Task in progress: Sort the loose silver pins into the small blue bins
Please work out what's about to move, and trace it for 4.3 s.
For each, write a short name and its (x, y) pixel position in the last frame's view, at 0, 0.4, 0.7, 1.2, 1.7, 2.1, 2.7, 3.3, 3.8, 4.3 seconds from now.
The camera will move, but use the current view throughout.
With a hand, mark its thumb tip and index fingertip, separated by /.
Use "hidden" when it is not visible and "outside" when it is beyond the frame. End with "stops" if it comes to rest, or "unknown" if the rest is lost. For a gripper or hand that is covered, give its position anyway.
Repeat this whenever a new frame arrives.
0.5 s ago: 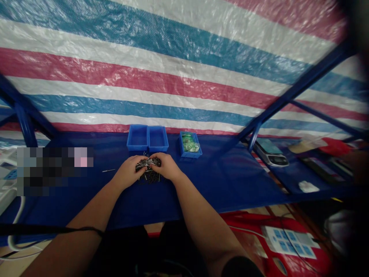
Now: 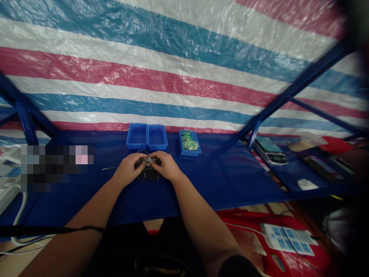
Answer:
left hand: (145, 162)/(147, 157) (146, 169)/(150, 164) (147, 174)/(152, 171) (149, 180)/(151, 172) (146, 173)/(144, 155) (147, 172)/(146, 153) (149, 171)/(149, 153) (148, 171)/(150, 158) (148, 173)/(151, 161) (150, 174)/(151, 158)
right hand: (150, 163)/(148, 158) (154, 169)/(151, 165) (156, 176)/(153, 172) (152, 185)/(159, 159) (150, 183)/(158, 154) (150, 181)/(154, 157) (149, 179)/(153, 157) (149, 178)/(154, 159) (149, 177)/(153, 156) (149, 176)/(151, 154)

